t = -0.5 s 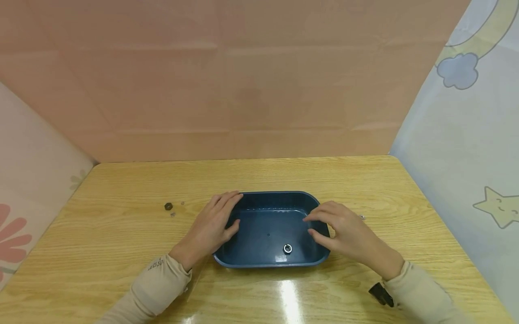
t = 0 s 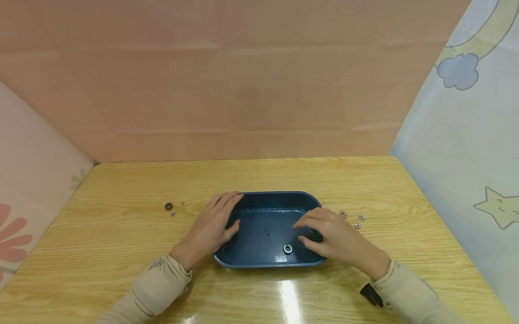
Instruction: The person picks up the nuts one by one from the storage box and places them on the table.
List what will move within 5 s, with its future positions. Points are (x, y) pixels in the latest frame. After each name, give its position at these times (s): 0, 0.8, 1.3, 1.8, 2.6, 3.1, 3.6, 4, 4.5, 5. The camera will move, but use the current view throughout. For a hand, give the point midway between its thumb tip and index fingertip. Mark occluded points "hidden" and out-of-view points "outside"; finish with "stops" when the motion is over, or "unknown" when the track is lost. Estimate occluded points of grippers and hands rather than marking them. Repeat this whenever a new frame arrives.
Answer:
right hand: (302, 237) (292, 240) (288, 244) (287, 248) (289, 254) (291, 254) (293, 254) (291, 250) (290, 247) (291, 244)

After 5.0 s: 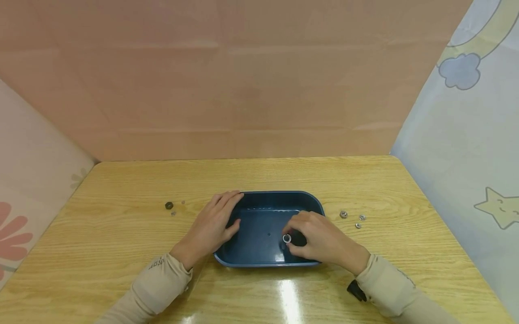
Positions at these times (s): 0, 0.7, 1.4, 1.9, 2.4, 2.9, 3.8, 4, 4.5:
large silver nut: (286, 238) (293, 230) (306, 220) (316, 215) (323, 212) (333, 207) (346, 204) (349, 204) hidden
right hand: (291, 244) (298, 235) (310, 225) (321, 220) (330, 216) (339, 211) (351, 207) (354, 207) unknown

